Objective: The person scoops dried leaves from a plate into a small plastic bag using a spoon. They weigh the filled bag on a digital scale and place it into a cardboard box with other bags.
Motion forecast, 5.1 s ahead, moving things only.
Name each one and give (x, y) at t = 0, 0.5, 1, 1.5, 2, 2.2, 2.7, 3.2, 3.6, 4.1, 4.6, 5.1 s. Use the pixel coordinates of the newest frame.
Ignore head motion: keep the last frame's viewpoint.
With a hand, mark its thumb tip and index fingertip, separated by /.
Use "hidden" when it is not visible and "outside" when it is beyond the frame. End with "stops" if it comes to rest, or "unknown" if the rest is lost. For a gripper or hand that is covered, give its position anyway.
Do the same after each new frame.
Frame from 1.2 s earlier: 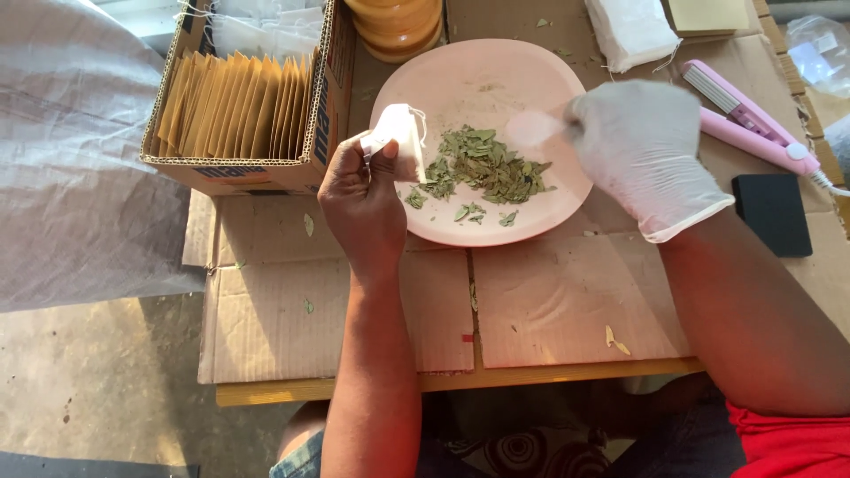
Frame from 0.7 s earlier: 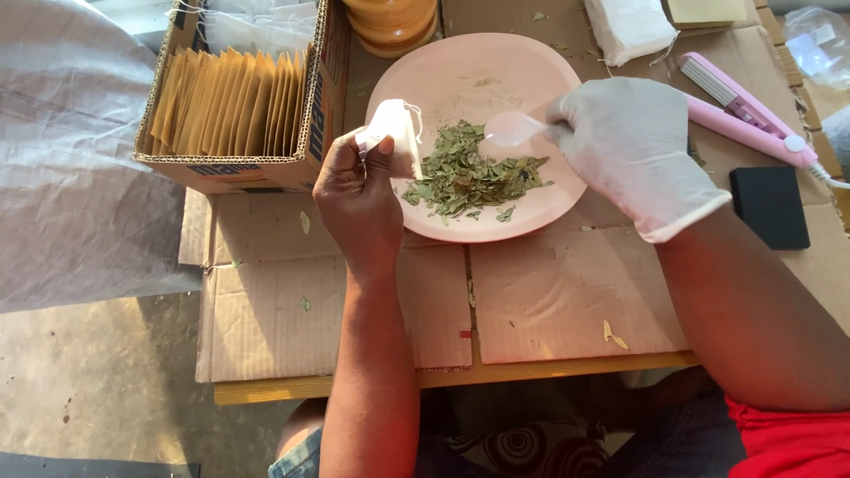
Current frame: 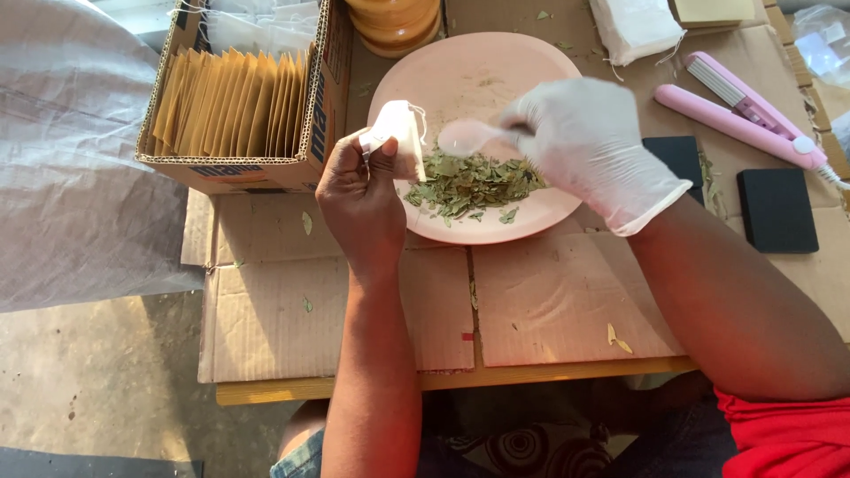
white plastic spoon: (483, 135) (494, 117) (492, 93) (482, 138) (502, 107) (496, 79) (479, 89) (476, 89) (512, 95) hidden hidden hidden
small white drawstring tea bag: (398, 138) (399, 139) (398, 139) (401, 140) (419, 147) (439, 157) (444, 159) (446, 156) (439, 144) (454, 146) (473, 152) (511, 152)
left hand: (386, 138)/(387, 140) (387, 139)/(387, 137) (386, 139)/(387, 140) (389, 138)/(390, 141) (409, 144)/(410, 156) (425, 151)/(412, 186) (432, 153)/(405, 189) (433, 153)/(405, 189) (422, 147)/(405, 185) (439, 151)/(442, 157) (454, 152)/(462, 140) (471, 161)/(468, 146)
right hand: (490, 136)/(498, 130) (510, 114)/(511, 118) (517, 90)/(509, 98) (504, 132)/(498, 138) (520, 111)/(524, 96) (516, 81)/(519, 77) (507, 85)/(500, 77) (508, 81)/(502, 78) (521, 99)/(533, 84) (477, 133)/(471, 117) (469, 136)/(464, 138) (539, 124)/(529, 115)

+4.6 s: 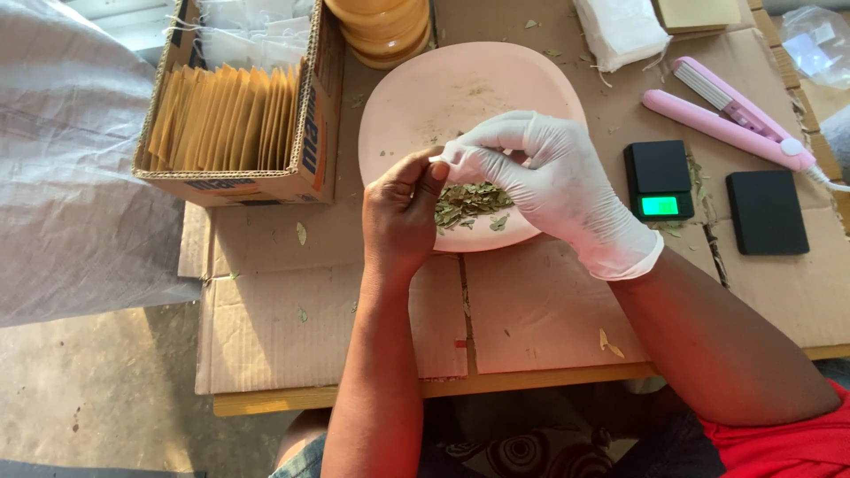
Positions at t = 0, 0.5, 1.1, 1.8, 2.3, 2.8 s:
small white drawstring tea bag: (460, 163) (497, 163) (687, 142) (676, 147) stops
left hand: (441, 163)/(449, 151) (458, 172)/(455, 157) (456, 166)/(452, 157) (458, 165)/(453, 159) stops
right hand: (454, 148)/(448, 151) (522, 135)/(512, 126) (715, 115)/(703, 132) (710, 126)/(677, 107) (739, 100)/(723, 75) (741, 89)/(718, 71)

